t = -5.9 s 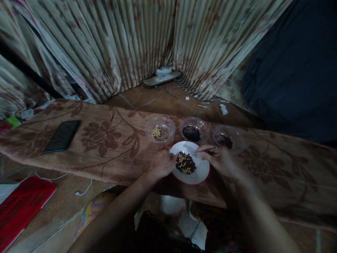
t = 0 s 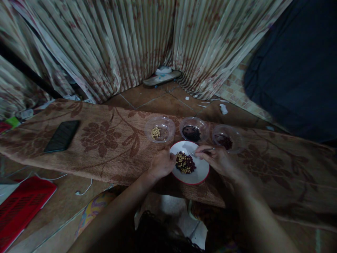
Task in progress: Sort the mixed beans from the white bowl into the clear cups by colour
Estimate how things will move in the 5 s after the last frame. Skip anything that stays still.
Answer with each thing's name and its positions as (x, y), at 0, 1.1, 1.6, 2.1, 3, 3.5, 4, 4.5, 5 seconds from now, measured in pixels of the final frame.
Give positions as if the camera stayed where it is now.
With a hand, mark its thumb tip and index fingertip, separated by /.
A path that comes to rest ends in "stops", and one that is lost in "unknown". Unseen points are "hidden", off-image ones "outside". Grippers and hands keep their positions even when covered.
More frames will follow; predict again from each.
thin metal tweezers: (203, 152) (218, 144) (246, 138) (205, 151) (204, 152) stops
right hand: (196, 154)/(196, 156) (211, 146)/(209, 148) (233, 137)/(231, 139) (200, 154)/(198, 156) (198, 154)/(197, 156) stops

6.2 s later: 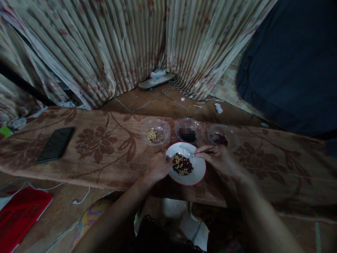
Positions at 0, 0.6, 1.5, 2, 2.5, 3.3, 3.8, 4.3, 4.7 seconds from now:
thin metal tweezers: (203, 151) (199, 152) (204, 150) (206, 149) (200, 153) (257, 134) (211, 147) (197, 152) (197, 153)

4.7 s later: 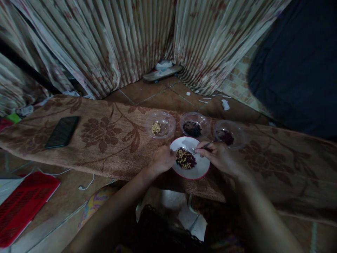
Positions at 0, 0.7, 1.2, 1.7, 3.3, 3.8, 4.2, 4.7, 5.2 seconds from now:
thin metal tweezers: (202, 148) (262, 131) (207, 146) (205, 148) (266, 132) (206, 144) (204, 146) (203, 146) (264, 131)
right hand: (197, 151)/(197, 152) (253, 129)/(251, 132) (202, 150)/(200, 152) (199, 151)/(199, 154) (257, 129)/(256, 133) (199, 148)/(198, 151) (197, 149)/(197, 152) (197, 149)/(197, 151) (257, 127)/(254, 131)

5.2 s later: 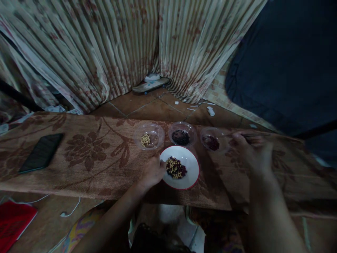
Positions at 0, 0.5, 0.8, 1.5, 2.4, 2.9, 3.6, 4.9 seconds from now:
thin metal tweezers: (241, 136) (197, 153) (195, 155) (194, 155) (193, 156) (195, 155) (245, 136) (194, 154)
right hand: (234, 134)/(233, 137) (192, 157)/(191, 161) (189, 159)/(190, 162) (188, 160)/(189, 161) (187, 161)/(188, 163) (190, 158)/(190, 160) (239, 134)/(235, 137) (187, 157)/(188, 160)

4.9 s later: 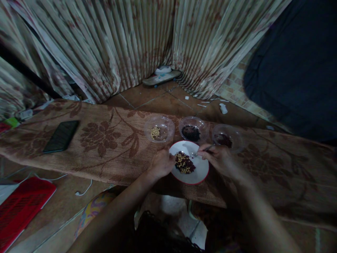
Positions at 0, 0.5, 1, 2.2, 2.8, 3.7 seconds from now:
thin metal tweezers: (205, 150) (262, 137) (208, 150) (205, 152) (202, 153) (202, 153)
right hand: (198, 153)/(198, 155) (254, 135)/(254, 140) (202, 153)/(201, 156) (200, 154)/(200, 157) (196, 157)/(195, 158) (196, 157)/(196, 159)

